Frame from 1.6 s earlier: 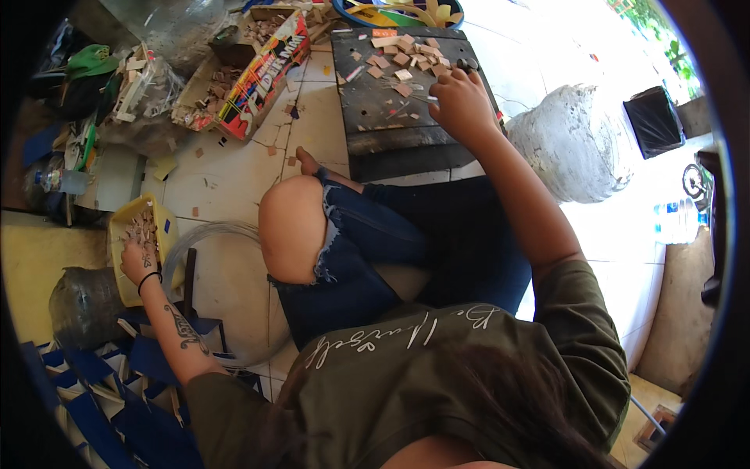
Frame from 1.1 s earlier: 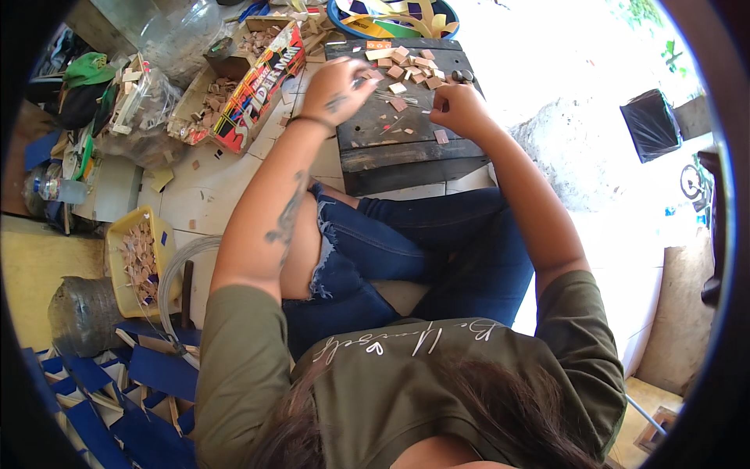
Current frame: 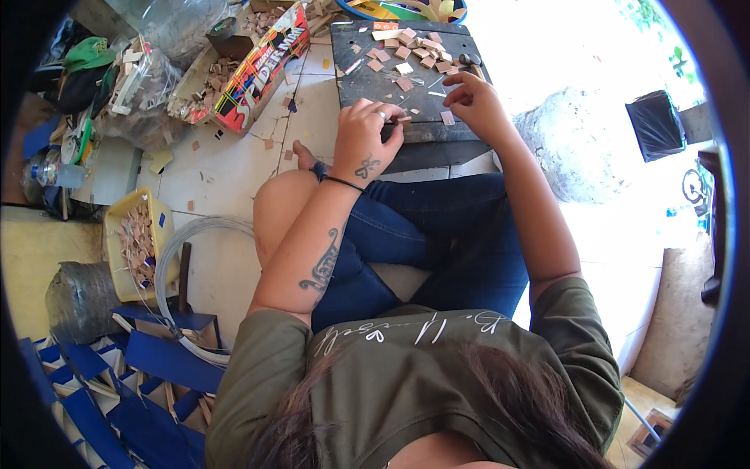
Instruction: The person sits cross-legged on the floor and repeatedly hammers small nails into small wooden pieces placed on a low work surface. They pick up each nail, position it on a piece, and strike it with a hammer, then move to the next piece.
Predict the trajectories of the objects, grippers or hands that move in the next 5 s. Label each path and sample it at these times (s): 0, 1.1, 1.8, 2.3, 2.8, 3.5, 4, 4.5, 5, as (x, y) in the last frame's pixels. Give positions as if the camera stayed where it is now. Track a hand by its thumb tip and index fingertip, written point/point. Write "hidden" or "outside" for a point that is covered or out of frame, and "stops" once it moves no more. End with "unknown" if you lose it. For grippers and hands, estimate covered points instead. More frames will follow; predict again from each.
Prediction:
wooden-handled hammer: (479, 75) (479, 75) (479, 75) (479, 75) (500, 115) (483, 141) (486, 141) (475, 155) (484, 141)
left hand: (400, 126)/(401, 118) (405, 131)/(406, 122) (406, 131)/(405, 122) (415, 121)/(412, 118) (413, 120)/(409, 120) (413, 120)/(408, 121) (414, 120)/(407, 122) (413, 121)/(408, 122) (409, 128)/(402, 117)
right hand: (450, 104)/(444, 87) (419, 118)/(422, 116) (418, 119)/(421, 115) (417, 119)/(424, 110) (513, 156)/(513, 135) (516, 214)/(515, 173) (516, 214)/(514, 174) (514, 216)/(514, 178) (498, 205)/(498, 172)

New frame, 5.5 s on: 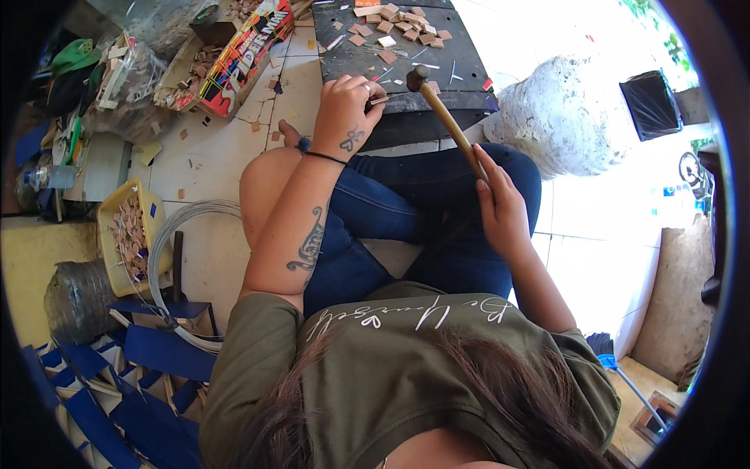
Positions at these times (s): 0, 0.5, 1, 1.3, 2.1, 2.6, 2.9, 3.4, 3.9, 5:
wooden-handled hammer: (455, 129) (448, 132) (479, 115) (479, 109) (476, 101) (474, 106) (494, 73) (460, 59) stops
small square wooden piece: (379, 101) (381, 100) (382, 100) (395, 86) (405, 85) (405, 87) (399, 84) (128, 202) hidden hidden
left hand: (383, 103)/(382, 100) (383, 103)/(381, 100) (386, 102)/(387, 98) (401, 92)/(398, 86) (409, 87)/(402, 90) (409, 88)/(401, 93) (409, 88)/(402, 90) (135, 200)/(133, 203) (262, 60)/(251, 47) (398, 101)/(395, 93)
right hand: (483, 182)/(479, 145) (475, 181)/(467, 143) (499, 173)/(499, 139) (502, 173)/(501, 136) (510, 170)/(506, 128) (505, 172)/(501, 132) (510, 124)/(508, 90) (441, 62)/(431, 48) (421, 51)/(420, 51) (413, 78)/(412, 73)

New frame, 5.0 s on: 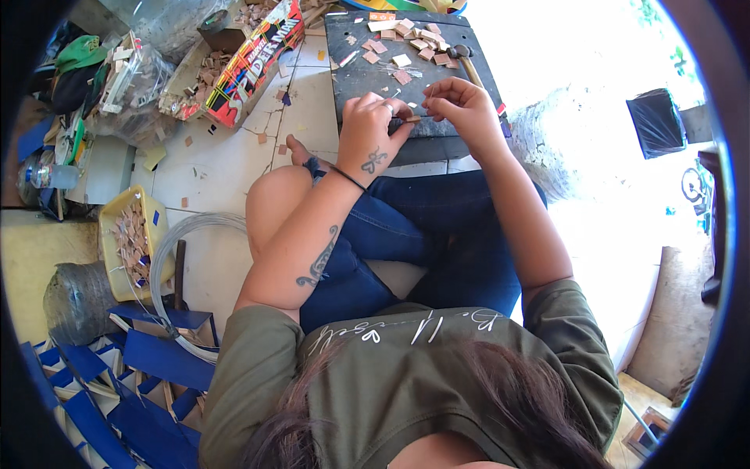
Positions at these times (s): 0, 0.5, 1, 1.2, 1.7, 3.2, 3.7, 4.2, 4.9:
wooden-handled hammer: (477, 82) (477, 82) (477, 82) (477, 82) (503, 115) (506, 105) (490, 98) stops
small square wooden piece: (411, 118) (413, 117) (413, 111) (411, 109) (414, 109) (381, 102) hidden hidden hidden
left hand: (410, 124)/(408, 115) (411, 122)/(408, 116) (418, 114)/(412, 110) (418, 112)/(413, 112) (418, 112)/(413, 113) (381, 103)/(377, 104) (130, 245)/(126, 245) (329, 39)/(323, 23) (407, 88)/(406, 80)
right hand: (427, 101)/(426, 96) (423, 109)/(426, 107) (418, 106)/(423, 102) (438, 107)/(450, 87) (524, 160)/(511, 139) (514, 142)/(517, 115) (414, 88)/(409, 75) (391, 98)/(393, 98) (456, 100)/(452, 98)

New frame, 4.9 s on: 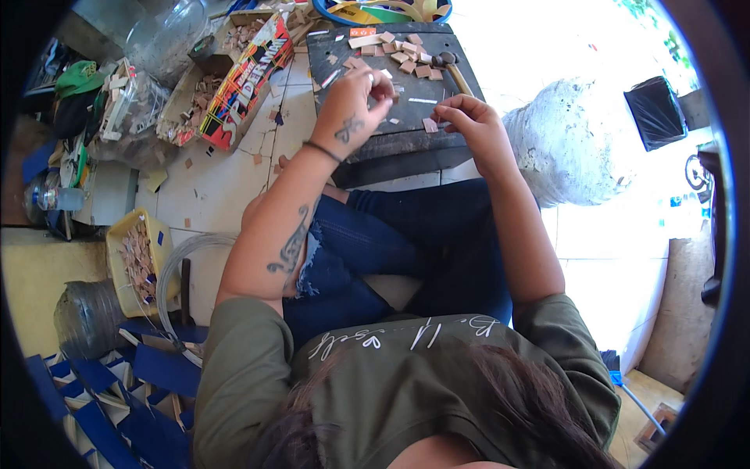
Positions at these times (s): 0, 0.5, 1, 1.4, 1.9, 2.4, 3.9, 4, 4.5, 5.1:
wooden-handled hammer: (465, 89) (465, 89) (465, 89) (465, 89) (465, 89) (477, 113) (470, 163) (460, 172) (487, 126) (463, 114)
small square wooden piece: (395, 91) (396, 136) (396, 134) (397, 134) (397, 133) (399, 125) (397, 124) (397, 125) (394, 125) hidden
small metal nail: (436, 109) (401, 124) (399, 126) (399, 127) (396, 127) (403, 125) (399, 123) (399, 124) hidden hidden
left hand: (389, 104)/(388, 95) (392, 141)/(388, 132) (394, 138)/(390, 132) (395, 139)/(391, 134) (395, 137)/(392, 133) (404, 128)/(400, 127) (402, 130)/(394, 130) (402, 130)/(394, 130) (397, 131)/(392, 131) (129, 254)/(123, 254)
right hand: (438, 112)/(434, 110) (403, 119)/(409, 114) (403, 122)/(411, 119) (403, 124)/(409, 120) (399, 126)/(405, 119) (492, 149)/(500, 119) (501, 220)/(497, 181) (500, 220)/(494, 181) (509, 176)/(507, 142) (395, 90)/(395, 76)

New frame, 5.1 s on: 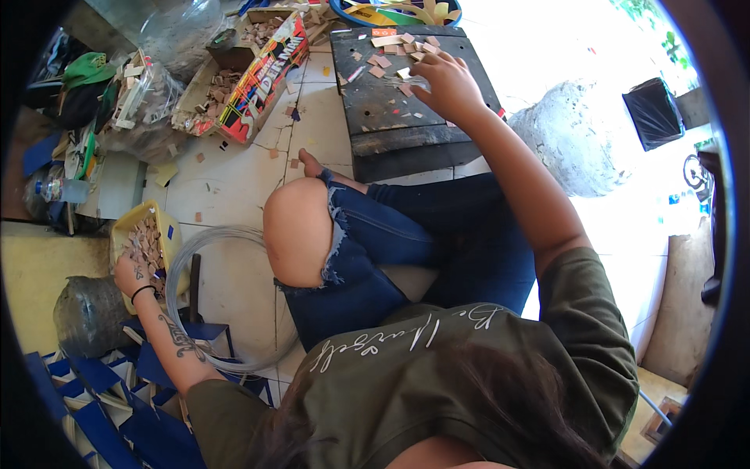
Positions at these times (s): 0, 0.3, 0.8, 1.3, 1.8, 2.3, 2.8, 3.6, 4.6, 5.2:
wooden-handled hammer: (485, 108) (475, 103) (475, 103) (475, 103) (475, 103) (475, 103) (475, 103) (489, 117) (484, 163) (480, 162)
small square wooden piece: hidden hidden (387, 32) (412, 119) (415, 129) (415, 129) (415, 129) (415, 121) stops
left hand: (136, 247)/(131, 248) (203, 144)/(191, 128) (392, 51)/(392, 40) (414, 123)/(410, 116) (413, 136)/(407, 129) (414, 136)/(408, 127) (414, 135)/(408, 129) (418, 125)/(414, 127) stops
right hand: (415, 88)/(415, 74) (401, 76)/(401, 73) (430, 62)/(427, 63) (438, 102)/(438, 93) (424, 120)/(425, 116) (424, 123)/(425, 117) (423, 123)/(424, 118) (501, 152)/(505, 132) (511, 212)/(505, 186) (504, 205)/(501, 180)

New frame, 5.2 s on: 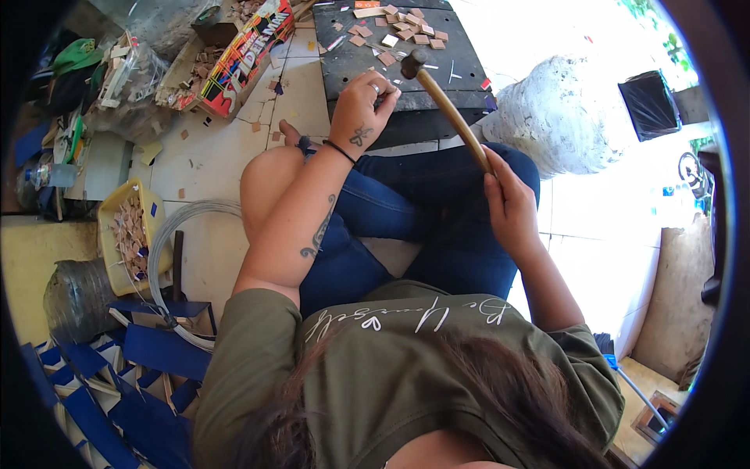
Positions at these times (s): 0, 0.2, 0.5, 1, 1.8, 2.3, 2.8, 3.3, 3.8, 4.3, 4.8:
wooden-handled hammer: (457, 120) (483, 86) (477, 73) (469, 58) (469, 58) (469, 58) (469, 58) (469, 58) (469, 58) (478, 78) (470, 102)
small square wooden piece: (395, 86) (384, 89) (188, 143) hidden hidden hidden hidden hidden hidden hidden hidden
small square wooden piece: hidden hidden hidden hidden (384, 6) (395, 91) (393, 87) (399, 93) (397, 93) (398, 87) (397, 86)
small metal nail: hidden hidden hidden hidden (415, 68) (425, 78) (422, 84) (403, 85) stops
left hand: (396, 93)/(389, 94) (387, 88)/(383, 88) (190, 143)/(185, 145) (139, 186)/(127, 183) (393, 15)/(380, 7) (391, 95)/(393, 84) (396, 91)/(394, 80) (397, 100)/(391, 91) (398, 98)/(396, 90) (401, 90)/(397, 90) (399, 91)/(396, 90)
right hand: (488, 174)/(485, 147) (499, 132)/(500, 112) (484, 101)/(490, 83) (383, 50)/(389, 45) (424, 65)/(420, 61) (427, 74)/(430, 73) (426, 78)/(429, 76) (408, 83)/(413, 80) (403, 82)/(406, 77) (484, 110)/(501, 88) (507, 158)/(498, 136)

